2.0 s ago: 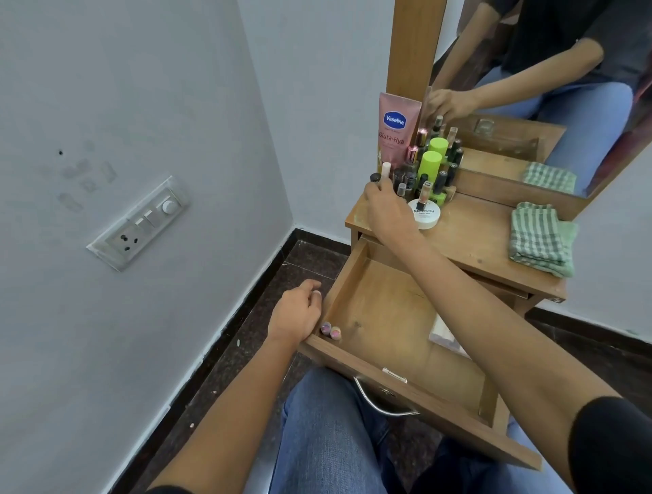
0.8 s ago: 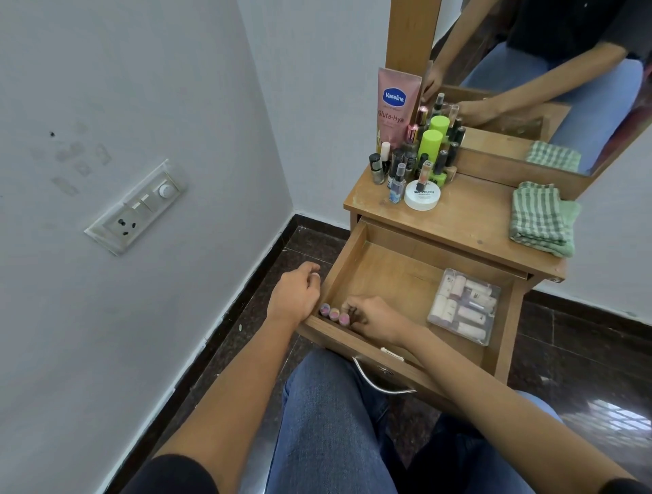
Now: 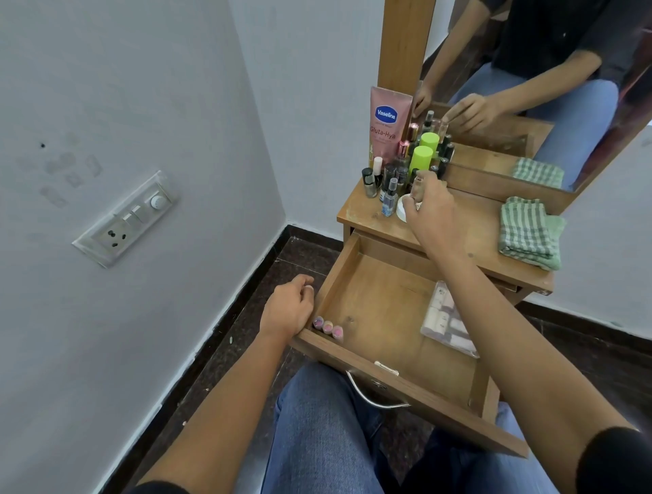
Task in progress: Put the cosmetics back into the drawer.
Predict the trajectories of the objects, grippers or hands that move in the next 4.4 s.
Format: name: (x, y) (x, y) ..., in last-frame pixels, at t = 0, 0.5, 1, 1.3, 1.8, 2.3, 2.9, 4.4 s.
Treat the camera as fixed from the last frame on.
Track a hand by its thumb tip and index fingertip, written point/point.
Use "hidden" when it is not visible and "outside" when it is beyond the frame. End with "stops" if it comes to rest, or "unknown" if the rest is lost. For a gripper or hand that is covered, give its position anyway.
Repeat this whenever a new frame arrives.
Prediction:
nude lip gloss with metallic cap: (418, 187) (420, 189) (364, 334) (363, 341) (358, 339) (347, 338) stops
small clear blue spray bottle: (389, 199) (389, 199) (389, 199) (389, 199) (389, 199) (389, 199) (389, 199) (335, 301)
right hand: (410, 195)/(419, 174) (418, 193)/(421, 185) (365, 338)/(361, 334) (368, 346)/(357, 343) (364, 346)/(353, 342) (356, 344)/(345, 334) (378, 283)/(372, 274) (337, 314)/(338, 299)

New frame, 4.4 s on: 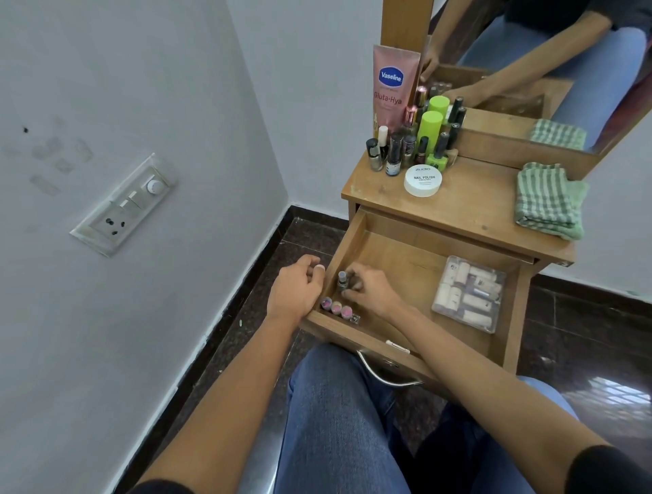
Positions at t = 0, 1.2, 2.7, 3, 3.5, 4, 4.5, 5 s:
green nail polish with black cap: (437, 157) (439, 152) (379, 217) (374, 237) (371, 240) (373, 229) stops
right hand: (345, 294)/(346, 279) (448, 151)/(452, 131) (377, 222)/(376, 214) (377, 234)/(375, 224) (374, 248)/(376, 236) (375, 238)/(380, 236) (395, 235)/(395, 230) (442, 163)/(455, 150)

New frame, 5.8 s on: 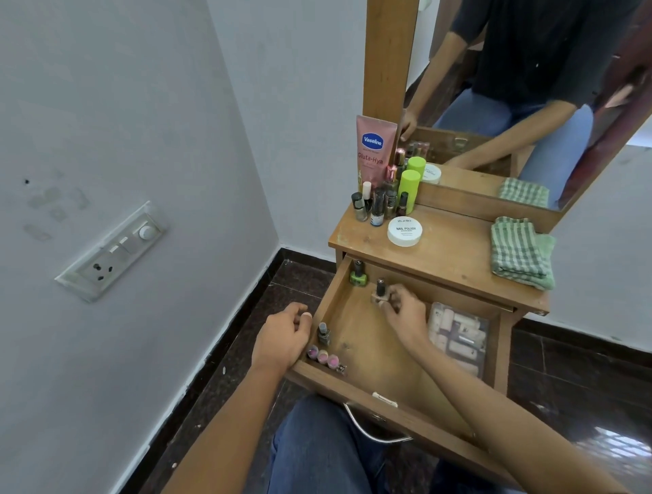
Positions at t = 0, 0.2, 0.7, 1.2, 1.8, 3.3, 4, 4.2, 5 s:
beige nail polish with black cap: (380, 295) (379, 289) (375, 281) stops
clear bottle with metallic pink cap: (390, 184) (390, 184) (390, 184) (390, 184) (390, 184) (392, 179) (396, 171) (400, 154) (363, 300)
right hand: (385, 305)/(383, 295) (387, 302)/(383, 287) (376, 289)/(381, 287) (376, 290)/(385, 288) (424, 187)/(421, 173) (389, 175)/(405, 170) (396, 167)/(410, 165) (403, 145)/(418, 144) (363, 296)/(372, 300)

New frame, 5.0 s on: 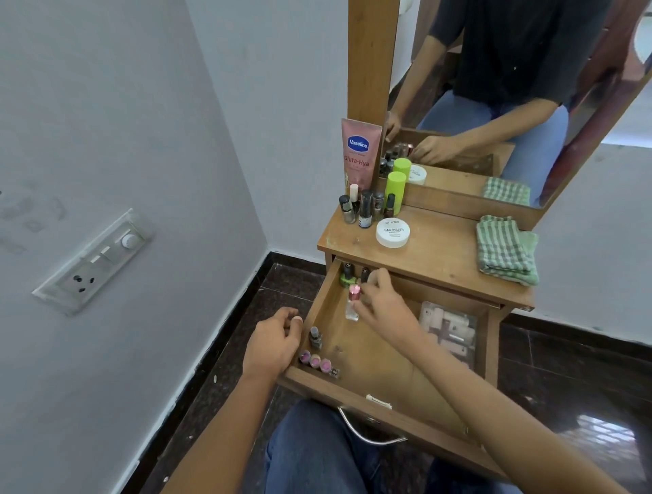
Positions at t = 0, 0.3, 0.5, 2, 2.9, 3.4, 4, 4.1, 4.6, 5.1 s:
clear bottle with metallic pink cap: (354, 303) (347, 318) (347, 318) (322, 323) stops
dark maroon nail polish: (389, 207) (389, 207) (389, 207) (389, 207) (405, 219) (343, 296) (342, 285) stops
right hand: (354, 298)/(363, 303) (347, 316)/(350, 308) (347, 331)/(350, 312) (397, 206)/(400, 196) (411, 217)/(413, 209) (343, 294)/(342, 288) (345, 296)/(347, 290) (344, 293)/(347, 289) (345, 290)/(343, 286) (352, 202)/(346, 193)

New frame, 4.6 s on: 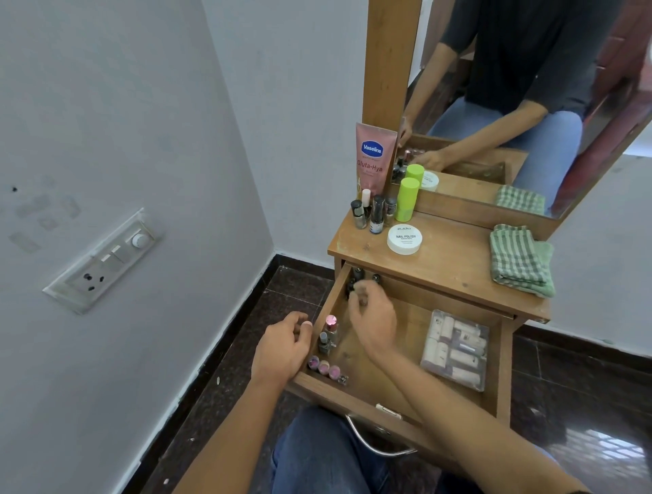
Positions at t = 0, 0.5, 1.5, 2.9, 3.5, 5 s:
grey glitter nail polish: (360, 215) (354, 205) (364, 309) (361, 294) stops
silvery bottle with tall black cap: (377, 216) (377, 216) (377, 216) (377, 216) (377, 216) (403, 310)
right hand: (355, 296)/(353, 292) (364, 208)/(358, 198) (363, 307)/(362, 295) (363, 306)/(364, 307) (370, 244)/(373, 237) (405, 312)/(404, 298)

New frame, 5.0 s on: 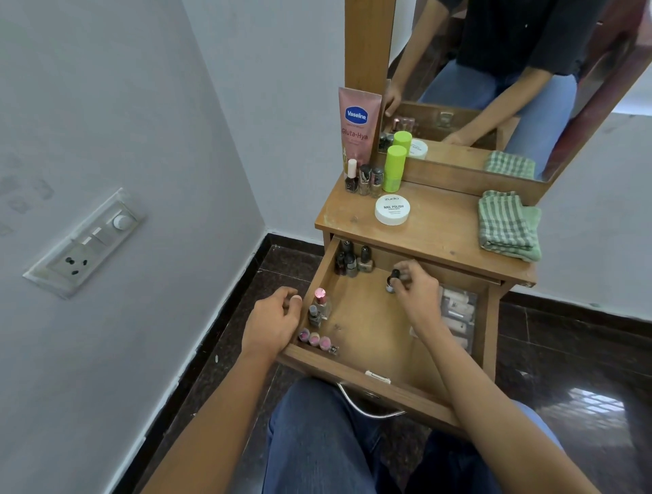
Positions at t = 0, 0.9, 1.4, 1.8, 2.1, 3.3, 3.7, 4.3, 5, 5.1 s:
dark grey nail polish: (377, 180) (377, 180) (377, 180) (377, 180) (377, 180) (377, 180) (376, 176) (369, 245) (363, 267) (362, 268)
right hand: (395, 282)/(394, 269) (388, 279)/(402, 274) (394, 290)/(403, 273) (394, 287)/(395, 270) (386, 290)/(396, 273) (378, 248)/(388, 246) (372, 181)/(380, 167) (362, 245)/(366, 242) (365, 277)/(368, 267) (365, 279)/(368, 269)

